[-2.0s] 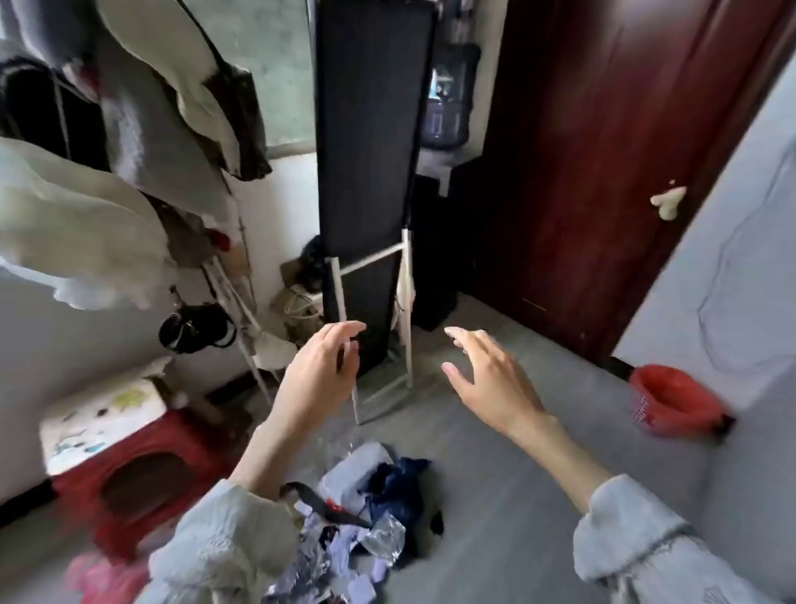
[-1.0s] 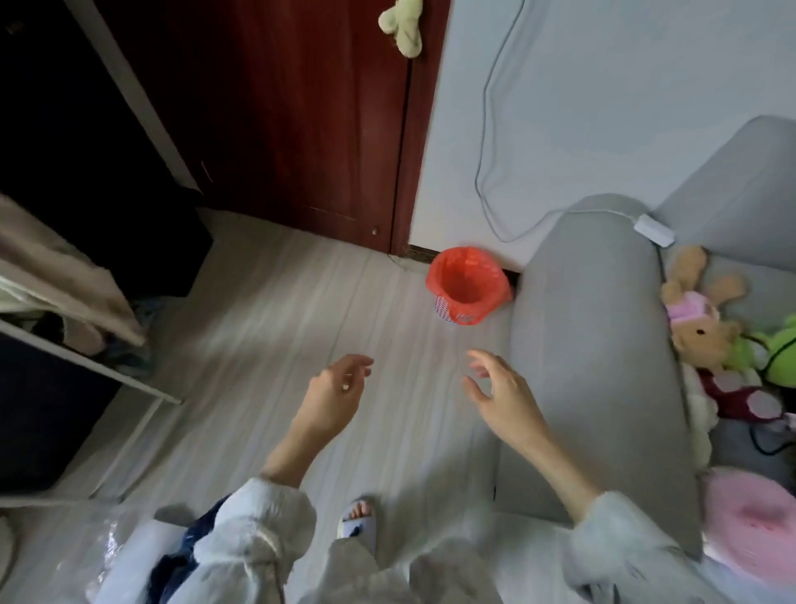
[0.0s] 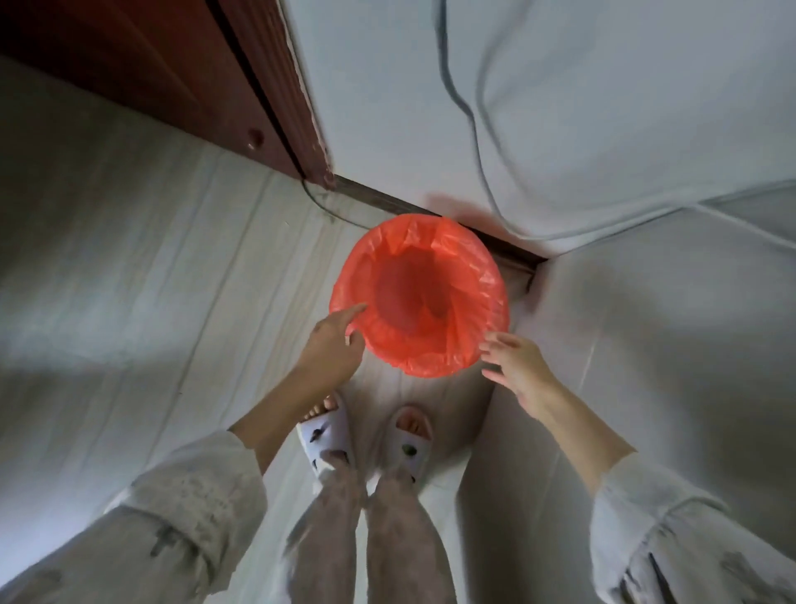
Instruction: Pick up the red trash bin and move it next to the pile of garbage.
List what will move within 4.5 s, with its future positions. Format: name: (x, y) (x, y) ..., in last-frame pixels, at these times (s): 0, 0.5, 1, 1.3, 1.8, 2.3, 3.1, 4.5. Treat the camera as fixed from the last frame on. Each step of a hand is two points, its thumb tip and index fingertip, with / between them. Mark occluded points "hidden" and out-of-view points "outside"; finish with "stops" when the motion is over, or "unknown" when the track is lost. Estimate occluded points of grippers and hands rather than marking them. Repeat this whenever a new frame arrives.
red-lined trash bin: (419, 295) (421, 297) (416, 308) (373, 350) (139, 590) outside hidden outside
left hand: (356, 330)/(362, 299) (359, 300)/(360, 290) (343, 299)/(352, 292) (267, 348)/(278, 344) outside unknown
right hand: (488, 348)/(483, 337) (483, 322)/(479, 311) (481, 322)/(474, 319) (461, 349)/(448, 350) (246, 543)/(236, 571) unknown

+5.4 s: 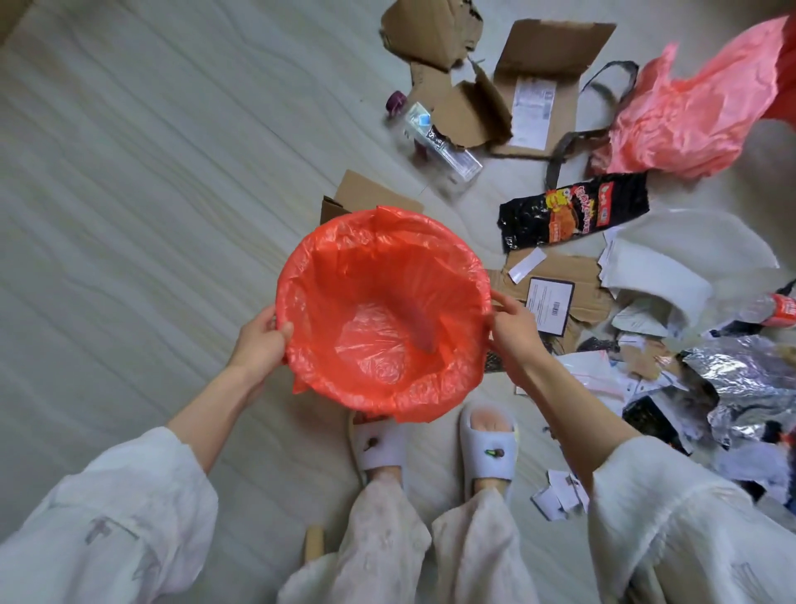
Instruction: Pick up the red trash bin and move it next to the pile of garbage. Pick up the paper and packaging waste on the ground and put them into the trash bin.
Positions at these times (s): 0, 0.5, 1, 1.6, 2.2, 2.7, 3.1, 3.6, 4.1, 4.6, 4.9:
red-lined trash bin: (384, 313) (384, 296) (377, 276) stops
short black mesh piece: hidden hidden (557, 389) (534, 358) (495, 369) (508, 364) (495, 371) (512, 378) (400, 377) stops
white plastic pouch with red stripe: (591, 380) (591, 380) (591, 380) (585, 401) (573, 422) (600, 432) (606, 427) (621, 438) (463, 339) (356, 301) (390, 283)
left hand: (289, 328)/(300, 305) (306, 343)/(302, 320) (460, 441)/(469, 431) (518, 373)/(528, 361) (495, 366)/(500, 347) (478, 388)/(513, 371) (490, 384)/(497, 379) (494, 383)/(520, 377) (440, 351)/(448, 300) (378, 329)/(390, 318) (413, 314)/(418, 289)
right hand: (485, 317)/(476, 289) (480, 329)/(484, 300) (629, 488)/(606, 468) (622, 400)/(624, 392) (596, 412)/(602, 408) (630, 440)/(616, 437) (630, 433)/(622, 425) (672, 456)/(664, 435) (516, 354)/(516, 327) (446, 354)/(456, 316) (457, 357)/(473, 313)

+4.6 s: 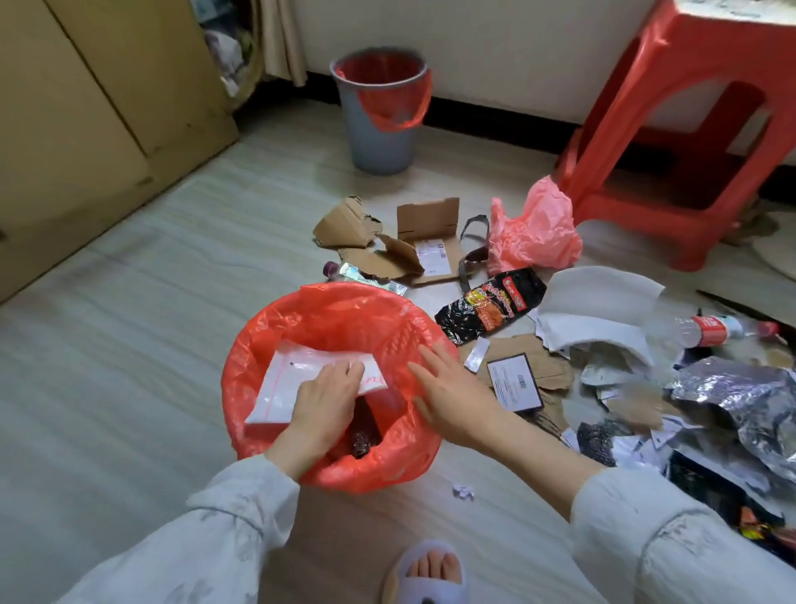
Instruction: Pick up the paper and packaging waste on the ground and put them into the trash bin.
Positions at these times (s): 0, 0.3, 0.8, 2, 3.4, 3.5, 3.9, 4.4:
white plastic pouch with red stripe: (311, 380) (350, 386) (348, 406) hidden hidden hidden hidden hidden
blue and white tag: hidden hidden hidden (618, 509) (630, 483) (630, 481) (640, 495) (599, 488)
black mesh wad with paper scrap: (602, 441) (602, 441) (602, 441) (602, 441) (566, 427) (564, 426) (552, 432) (540, 426)
left hand: (340, 414)/(348, 386) (380, 415)/(380, 392) (369, 431)/(373, 397) (464, 488)/(482, 464) (566, 481)/(571, 481) (560, 481)/(569, 477) (543, 472)/(560, 467) (544, 478)/(568, 447)
right hand: (411, 390)/(409, 353) (422, 387)/(427, 356) (421, 389)/(413, 350) (605, 503)/(640, 500) (632, 500)/(630, 496) (631, 497)/(630, 495) (638, 507)/(633, 509) (599, 509)/(603, 511)

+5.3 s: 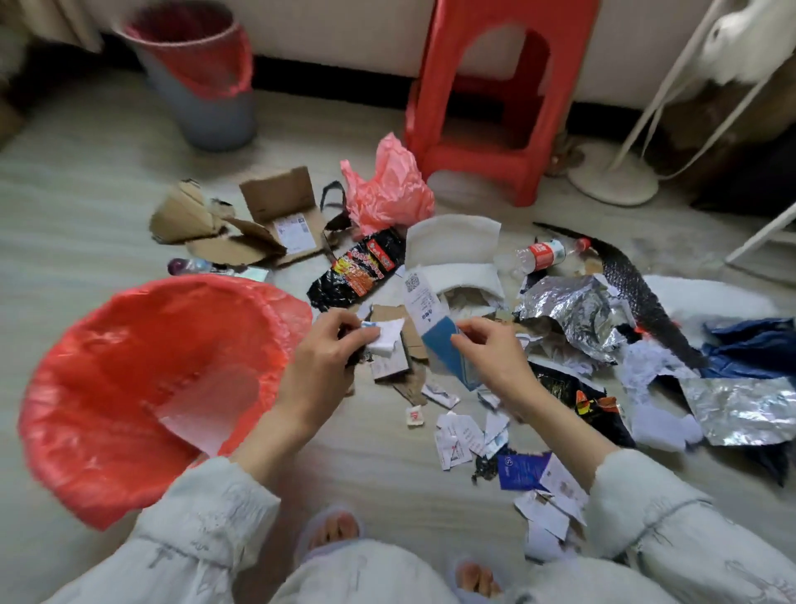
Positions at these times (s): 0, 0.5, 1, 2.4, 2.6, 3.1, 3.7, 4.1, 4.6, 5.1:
blue and white tag: (439, 328) (216, 342) hidden hidden hidden hidden hidden hidden hidden hidden
black mesh wad with paper scrap: (377, 336) (139, 373) (171, 402) stops
bunch of torn white printed labels: (458, 438) (458, 438) (458, 438) (458, 438) (428, 432) (428, 436) (424, 436) (422, 440) (424, 419) (316, 311)
dark blue card with white scrap: (522, 471) (522, 471) (522, 471) (522, 471) (522, 471) (522, 471) (522, 471) (502, 451) (496, 409) (386, 315)
left hand: (347, 361)/(370, 333) (86, 409)/(107, 376) (210, 428)/(219, 409) (405, 414)/(421, 408) (395, 421)/(413, 406) (424, 429)/(418, 416) (406, 425)/(403, 429) (404, 430)/(401, 435) (405, 413)/(407, 413) (291, 323)/(298, 315)
right hand: (453, 334)/(440, 330) (204, 330)/(200, 322) (255, 361)/(244, 316) (449, 461)/(463, 428) (461, 458)/(457, 434) (452, 426)/(451, 425) (490, 457)/(489, 424) (491, 475)/(501, 434) (518, 432)/(510, 435) (395, 299)/(404, 306)

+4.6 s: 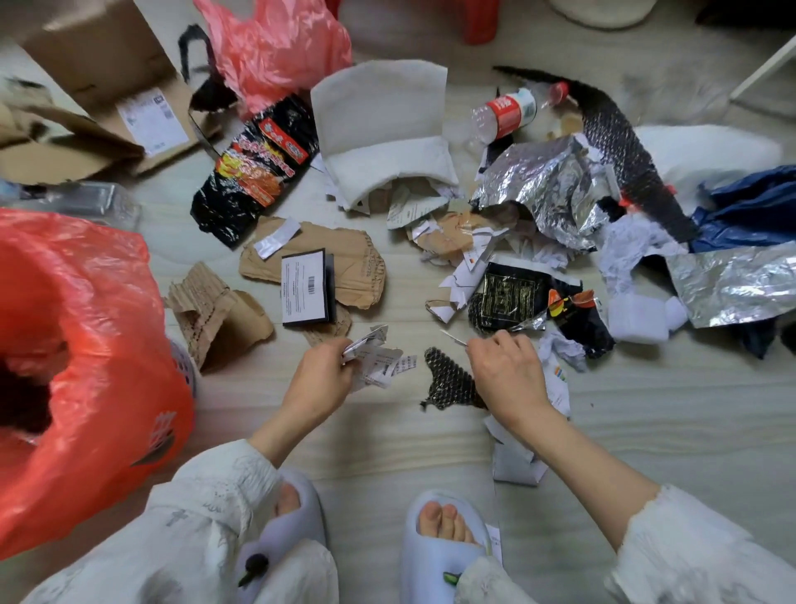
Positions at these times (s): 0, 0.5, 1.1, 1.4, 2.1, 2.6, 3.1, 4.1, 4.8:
bunch of torn white printed labels: (377, 357) (92, 260) outside hidden hidden hidden hidden hidden hidden
dark blue card with white scrap: (463, 341) (53, 311) outside stops
folded white paper scraps: (514, 453) (514, 453) (514, 453) (514, 453) (514, 453) (514, 453) (512, 442) (496, 429) outside
white paper with colored print: (556, 386) (556, 386) (556, 386) (556, 386) (556, 386) (556, 386) (556, 386) (583, 402) outside
small white paper scrap: (494, 543) (494, 543) (494, 543) (494, 543) (494, 543) (481, 540) (539, 477) (577, 436) (337, 442)
left hand: (350, 358)/(353, 356) (34, 293)/(52, 273) outside outside (570, 437)/(573, 411) (458, 484)/(469, 457) (484, 453)/(493, 420) (474, 437)/(484, 429) outside
right hand: (492, 362)/(482, 367) (217, 222)/(255, 231) outside (61, 376)/(35, 282) (641, 487)/(632, 435) (479, 596)/(493, 536) (557, 468)/(554, 468) (592, 411)/(600, 402) (52, 296)/(47, 267)

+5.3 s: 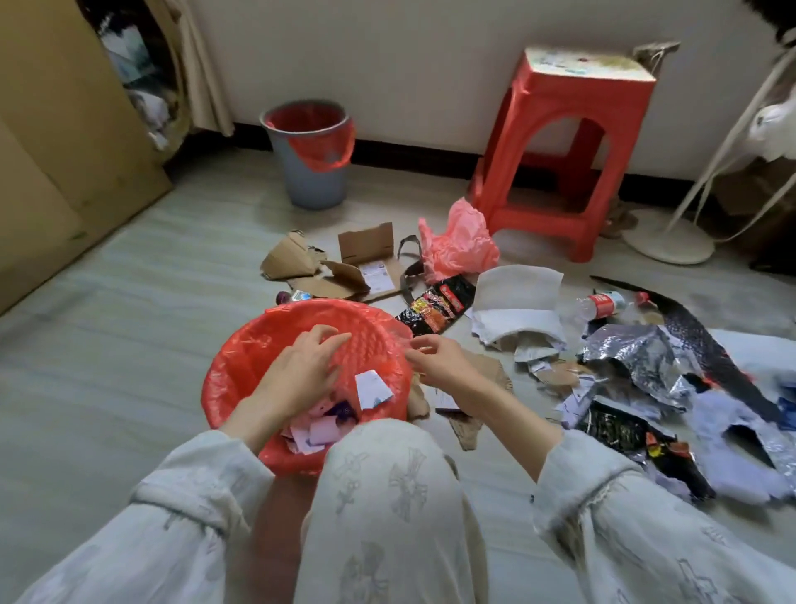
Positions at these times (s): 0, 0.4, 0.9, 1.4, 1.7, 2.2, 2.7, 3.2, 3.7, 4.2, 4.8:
tapered black mesh strip: (575, 494) (575, 494) (575, 494) (578, 511) (571, 506) (554, 499) (554, 472) (480, 407) (459, 403) (435, 407) (461, 389)
crumpled white paper: hidden (638, 508) (638, 508) (637, 511) (630, 514) (623, 524) (621, 500) (561, 440) (507, 378) hidden hidden
black-edged barcode card: (446, 400) (446, 400) (446, 400) (446, 400) (446, 400) (446, 400) (446, 400) (446, 400) (461, 396) (442, 405) (473, 388)
small white paper strip: (438, 351) (438, 351) (438, 351) (438, 351) (438, 351) (438, 351) (438, 351) (438, 351) (438, 351) (434, 355) (484, 335)
left hand: (339, 362)/(349, 327) (468, 351)/(480, 333) (553, 458)/(576, 455) (525, 496)/(546, 498) (523, 493)/(534, 493) (539, 511)/(542, 511) (524, 492)/(537, 494) (485, 406)/(491, 404) (458, 400)/(463, 396) (440, 401)/(423, 383) (467, 383)/(464, 372)
right hand: (401, 349)/(406, 343) (540, 349)/(525, 348) (668, 484)/(661, 466) (641, 545)/(637, 507) (643, 542)/(630, 516) (639, 559)/(631, 532) (632, 524)/(625, 512) (569, 446)/(560, 444) (519, 387)/(511, 384) (449, 354)/(446, 358) (496, 342)/(482, 333)

